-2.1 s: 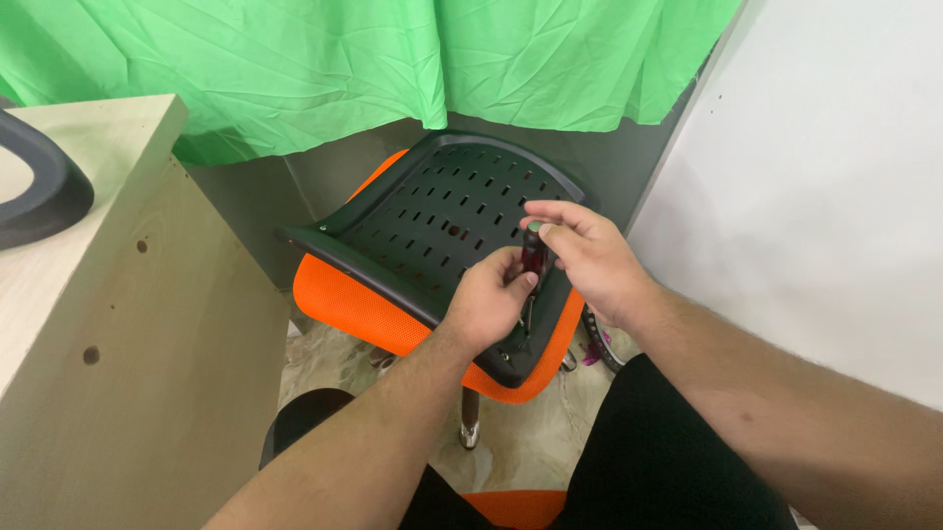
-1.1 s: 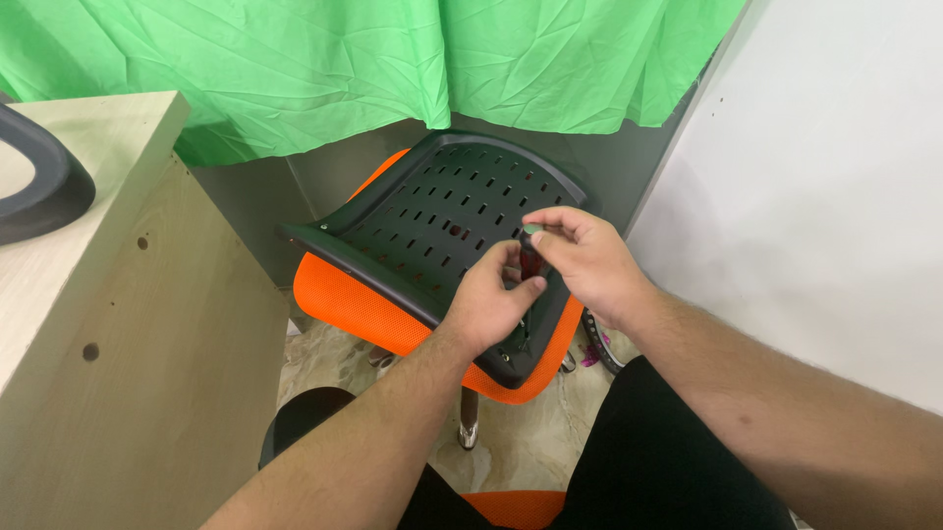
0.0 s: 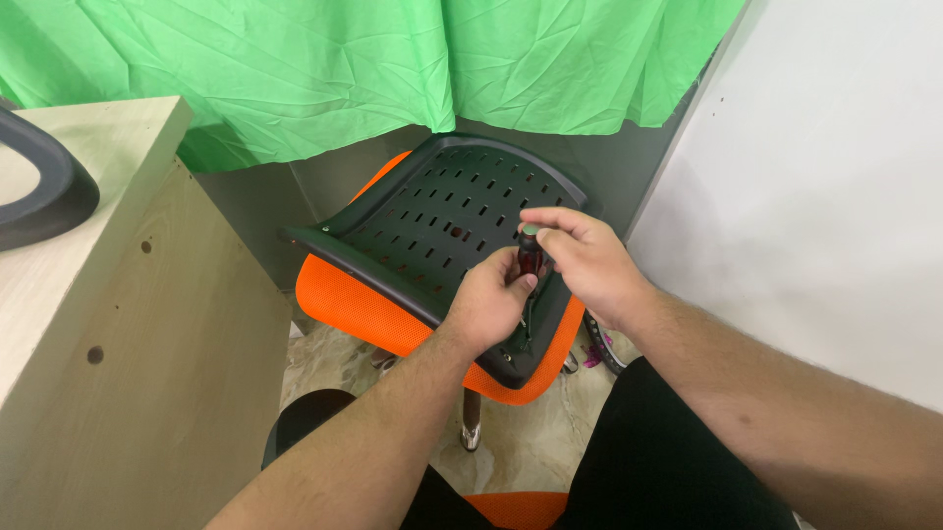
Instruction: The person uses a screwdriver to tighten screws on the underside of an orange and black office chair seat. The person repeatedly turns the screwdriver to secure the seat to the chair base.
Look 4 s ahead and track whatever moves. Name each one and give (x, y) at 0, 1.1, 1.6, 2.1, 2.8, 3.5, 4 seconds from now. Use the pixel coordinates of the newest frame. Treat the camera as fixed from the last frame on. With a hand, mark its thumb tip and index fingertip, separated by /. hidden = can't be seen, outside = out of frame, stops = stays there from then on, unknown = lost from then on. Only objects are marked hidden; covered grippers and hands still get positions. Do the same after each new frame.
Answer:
left hand: (536, 275)/(536, 259) (545, 284)/(525, 256) (537, 270)/(534, 255) (537, 276)/(529, 259) (537, 261)/(541, 248) (537, 272)/(529, 240) (539, 271)/(529, 251)
right hand: (541, 234)/(523, 221) (530, 254)/(529, 235) (535, 239)/(521, 225) (530, 242)/(530, 230) (539, 242)/(522, 223) (537, 244)/(526, 230) (551, 222)/(542, 218)

